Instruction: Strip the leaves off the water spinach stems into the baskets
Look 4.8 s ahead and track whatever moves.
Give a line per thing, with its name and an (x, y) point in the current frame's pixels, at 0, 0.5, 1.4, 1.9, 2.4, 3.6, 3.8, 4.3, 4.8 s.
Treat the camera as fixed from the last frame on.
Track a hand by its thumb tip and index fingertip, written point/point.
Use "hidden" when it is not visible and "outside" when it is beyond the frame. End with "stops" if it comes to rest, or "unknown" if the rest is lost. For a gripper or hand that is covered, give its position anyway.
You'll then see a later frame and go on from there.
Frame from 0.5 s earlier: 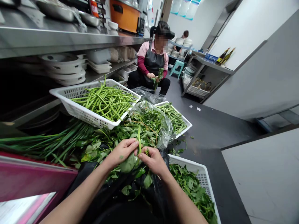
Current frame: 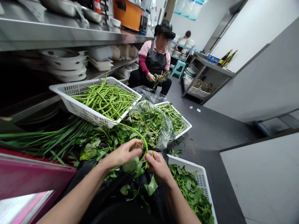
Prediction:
left hand: (142, 152)/(143, 149) (126, 139)/(125, 142) (135, 141)/(137, 140) (131, 139)/(131, 141) (136, 132)/(136, 129) (144, 119)/(144, 119) (142, 119)/(143, 118) (141, 119)/(140, 119) (144, 125)/(143, 124)
right hand: (144, 154)/(146, 162) (151, 155)/(153, 163) (180, 152)/(180, 154) (174, 149)/(174, 145) unknown

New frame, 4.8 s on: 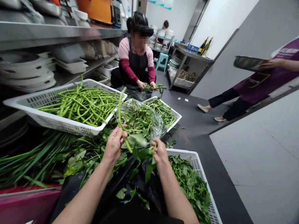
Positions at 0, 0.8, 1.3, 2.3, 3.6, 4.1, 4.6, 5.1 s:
water spinach stem: (123, 132) (135, 139) (132, 147) (124, 148) (108, 133) hidden hidden hidden
left hand: (125, 128)/(126, 126) (132, 149)/(133, 145) (123, 160)/(128, 160) (112, 162)/(117, 162) (90, 143)/(97, 142) (109, 111)/(104, 101) (97, 117)/(102, 112) (133, 126)/(133, 132)
right hand: (154, 139)/(154, 143) (125, 163)/(124, 156) (137, 139)/(139, 142) (134, 140)/(136, 135) unknown

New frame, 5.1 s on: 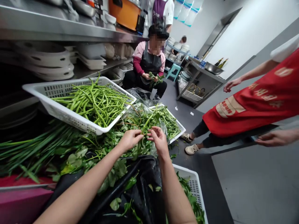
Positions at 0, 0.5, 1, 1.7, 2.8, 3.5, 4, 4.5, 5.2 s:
water spinach stem: (144, 129) (133, 151) (131, 147) (132, 157) (143, 162) (133, 157) (132, 163) (140, 170) (139, 174)
left hand: (144, 136)/(142, 141) (137, 142)/(131, 144) (139, 146)/(132, 149) (136, 151)/(131, 155) (145, 171)/(141, 170) (142, 171)/(140, 163) (138, 173)/(139, 160) (131, 189)/(137, 186) (131, 188)/(139, 187)
right hand: (151, 130)/(152, 131) (144, 159)/(140, 162) (137, 162)/(136, 165) (143, 158)/(144, 160) (137, 184)/(138, 187) (189, 178)/(193, 182) (129, 187)/(129, 190) (139, 170)/(141, 176) (138, 183)/(140, 189)

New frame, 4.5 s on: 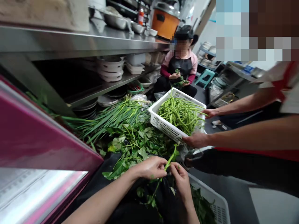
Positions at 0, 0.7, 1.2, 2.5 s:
water spinach stem: (169, 162) (167, 166) (154, 157) (151, 161)
left hand: (162, 176)/(166, 175) (161, 175)/(168, 177) (153, 166)/(155, 164) (151, 171)/(151, 172)
right hand: (168, 163)/(167, 169) (166, 173)/(166, 181) (160, 157)/(166, 147) (159, 156)/(158, 156)

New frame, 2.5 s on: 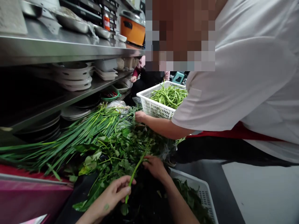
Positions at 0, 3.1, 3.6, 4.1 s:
water spinach stem: (134, 173) hidden hidden (165, 175)

